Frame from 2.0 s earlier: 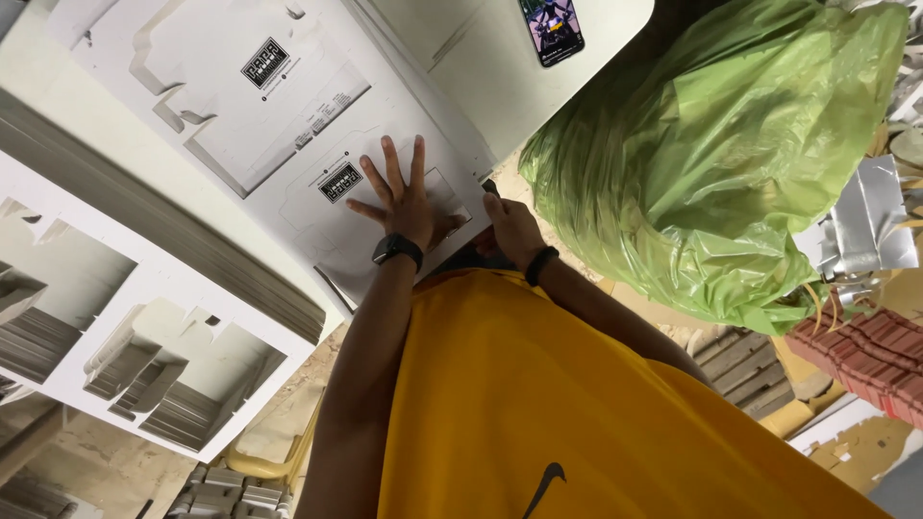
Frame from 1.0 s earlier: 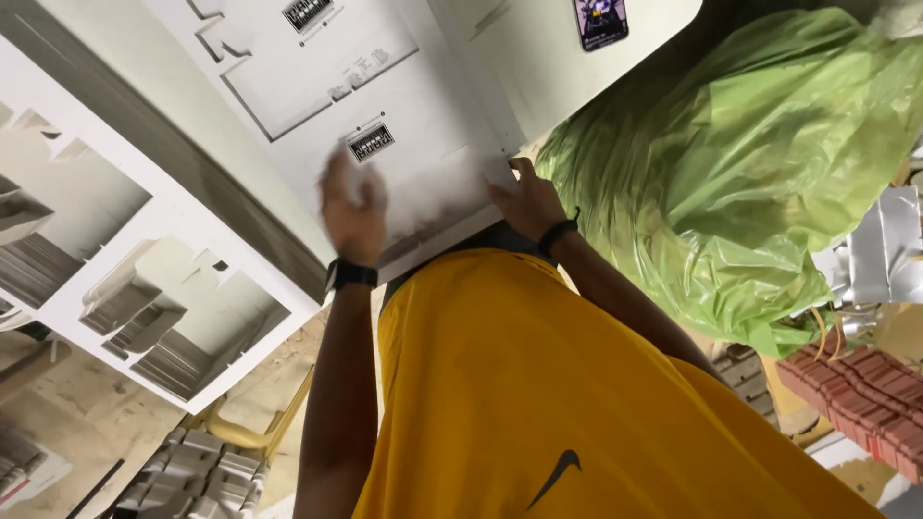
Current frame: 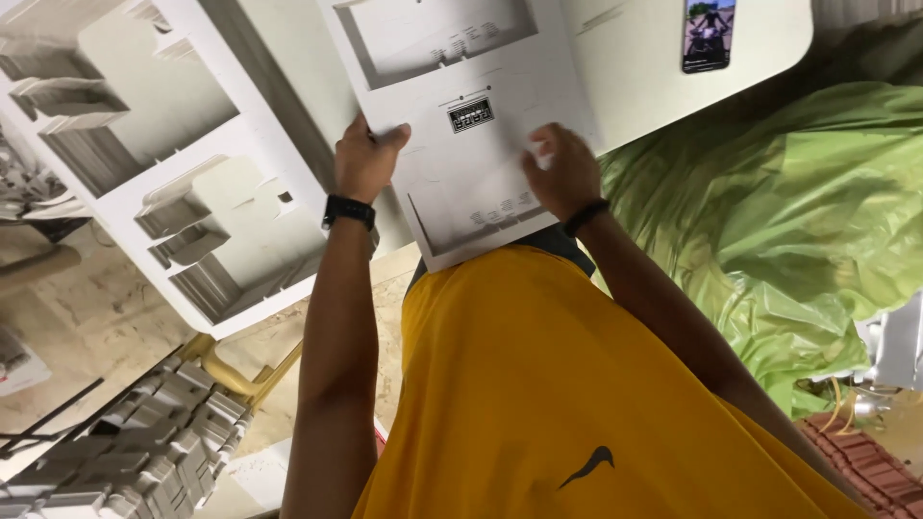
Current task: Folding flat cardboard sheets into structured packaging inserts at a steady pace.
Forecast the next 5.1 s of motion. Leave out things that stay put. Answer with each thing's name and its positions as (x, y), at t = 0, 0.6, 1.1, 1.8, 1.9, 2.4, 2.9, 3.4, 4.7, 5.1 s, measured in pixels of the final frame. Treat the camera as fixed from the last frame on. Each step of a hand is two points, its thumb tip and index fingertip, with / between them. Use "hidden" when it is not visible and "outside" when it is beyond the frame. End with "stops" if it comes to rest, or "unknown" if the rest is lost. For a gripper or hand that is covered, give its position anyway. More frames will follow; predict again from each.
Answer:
stack of white die-cut cardboard sheets with black logos: (454, 75) (447, 70) (446, 72) (446, 55) (447, 54) (447, 58) (448, 68) (451, 57) stops
left hand: (407, 125)/(388, 124) (393, 157)/(382, 151) (395, 145)/(389, 141) (388, 142)/(348, 117) (380, 136)/(359, 128) (388, 142)/(376, 139) (390, 142)/(372, 142) (443, 106)/(430, 74) (454, 112)/(447, 85) (449, 115)/(448, 88)
right hand: (522, 157)/(532, 141) (412, 135)/(429, 159) (399, 132)/(417, 147) (402, 129)/(418, 144) (403, 130)/(419, 144) (410, 130)/(417, 138) (407, 131)/(413, 140) (471, 110)/(473, 135) (465, 95)/(469, 130) (468, 95)/(471, 124)

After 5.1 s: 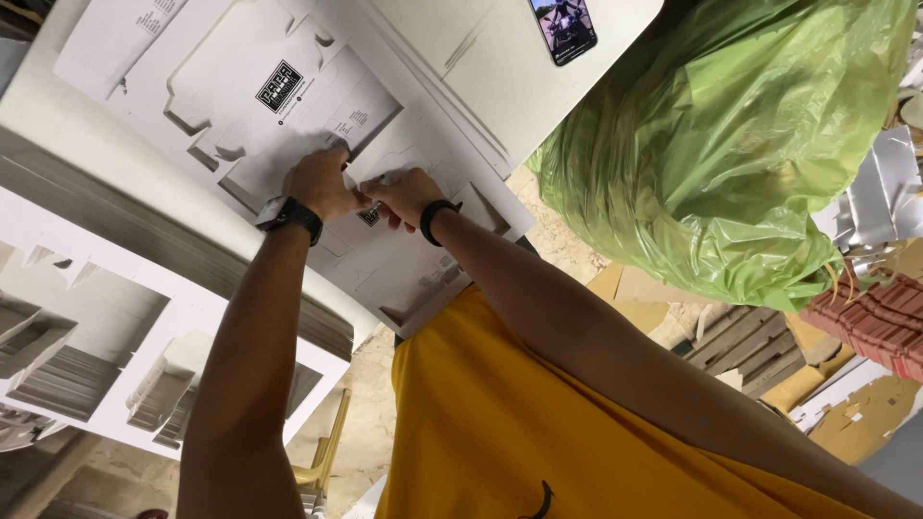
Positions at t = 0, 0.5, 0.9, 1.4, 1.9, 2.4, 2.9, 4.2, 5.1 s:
stack of white die-cut cardboard sheets with black logos: (326, 156) (327, 152) (329, 154) (331, 155) (330, 156) (330, 155) (331, 164) (329, 161) (339, 177)
left hand: (358, 201)/(347, 175) (352, 200)/(352, 167) (358, 195)/(353, 169) (373, 198)/(359, 164) (375, 187)/(357, 155) (368, 192)/(355, 153) (371, 190)/(373, 187) (356, 215)/(328, 210) (335, 257)/(322, 256)
right hand: (363, 190)/(378, 214) (363, 191)/(378, 211) (363, 192)/(376, 209) (367, 188)/(377, 205) (371, 186)/(374, 202) (373, 199)/(373, 208) (385, 192)/(387, 207) (345, 224)/(362, 246) (325, 257)/(354, 264)

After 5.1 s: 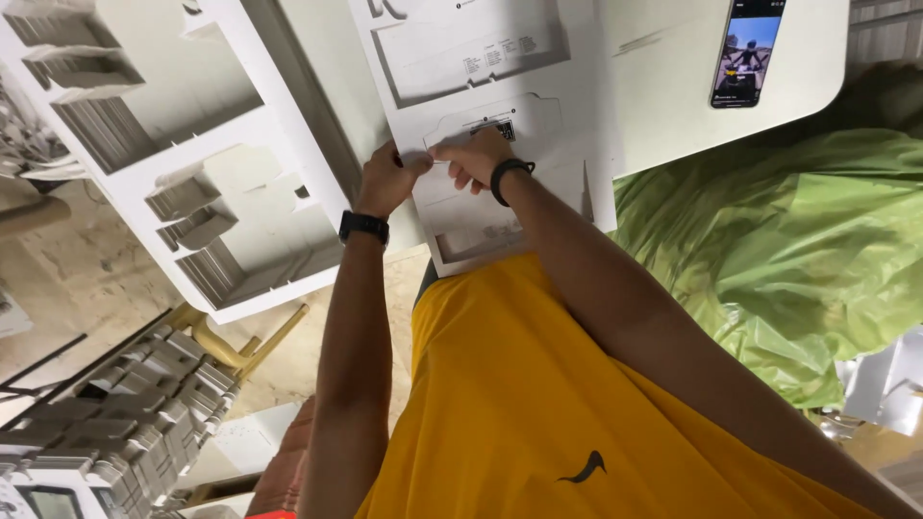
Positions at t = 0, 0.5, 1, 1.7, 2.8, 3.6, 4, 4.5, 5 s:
left hand: (432, 154)/(413, 150) (440, 173)/(426, 163) (420, 204)/(406, 179) (442, 196)/(433, 182) (421, 184)/(405, 177) (416, 178)/(402, 183) (428, 189)/(411, 180) (422, 168)/(399, 164) (418, 174)/(401, 169)
right hand: (429, 148)/(446, 171) (440, 153)/(444, 164) (426, 174)/(442, 193) (428, 172)/(439, 190) (413, 179)/(441, 194) (419, 176)/(441, 188) (436, 166)/(446, 186) (430, 172)/(455, 189) (432, 169)/(447, 183)

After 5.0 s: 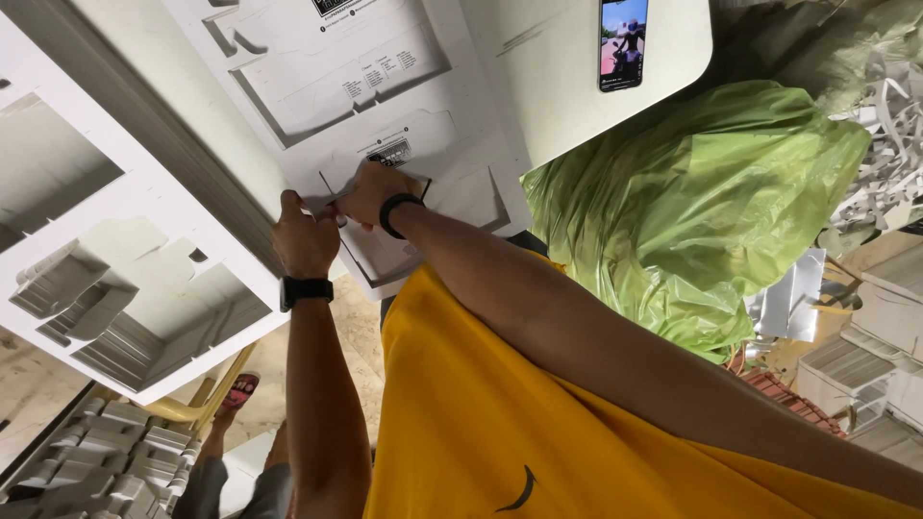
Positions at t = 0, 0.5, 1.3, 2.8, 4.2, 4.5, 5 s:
stack of white die-cut cardboard sheets with black logos: (369, 101) (373, 100) (366, 108) (352, 67) (368, 85) (395, 89) (407, 82)
left hand: (328, 209)/(308, 208) (333, 212)/(314, 212) (349, 209)/(301, 188) (305, 194)/(309, 196) (439, 122)/(332, 85) (437, 125)/(329, 101) (442, 98)/(346, 101)
right hand: (337, 211)/(355, 224) (343, 201)/(365, 218) (384, 243)/(392, 229) (451, 80)/(478, 60) (461, 115)/(471, 117) (472, 120)/(476, 113) (457, 128)/(445, 122)

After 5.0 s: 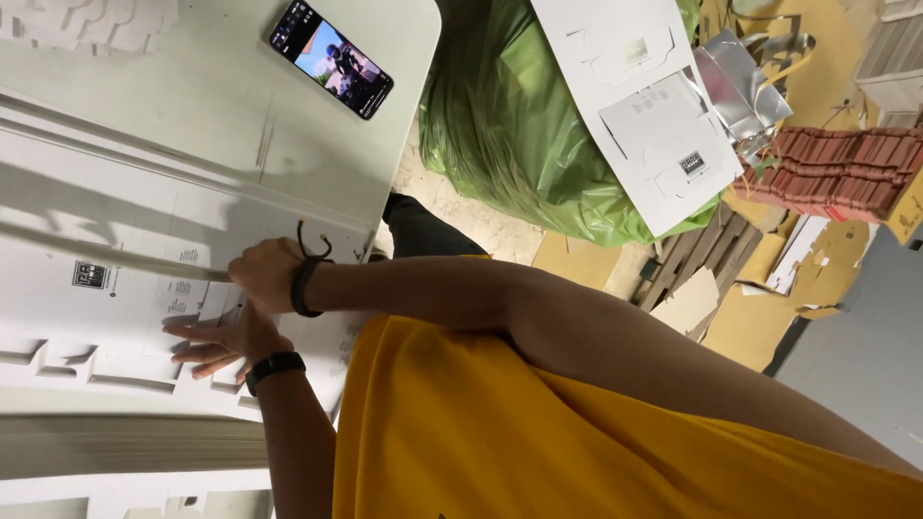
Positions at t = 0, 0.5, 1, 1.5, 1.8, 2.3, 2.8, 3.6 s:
stack of white die-cut cardboard sheets with black logos: (195, 288) (193, 306) (182, 303) (183, 308) (179, 314) (178, 307) (175, 311) (165, 310)
left hand: (238, 265)/(172, 335) (257, 280)/(169, 321) (295, 267)/(188, 313) (289, 274)/(186, 324) (288, 277)/(180, 334) (284, 268)/(177, 331) (277, 272)/(173, 334) (282, 287)/(172, 329)
right hand: (261, 285)/(254, 283) (261, 273)/(256, 250) (303, 248)/(302, 224) (303, 253)/(302, 236) (300, 261)/(302, 243) (298, 266)/(311, 243) (293, 293)/(325, 258) (291, 299)/(324, 285)

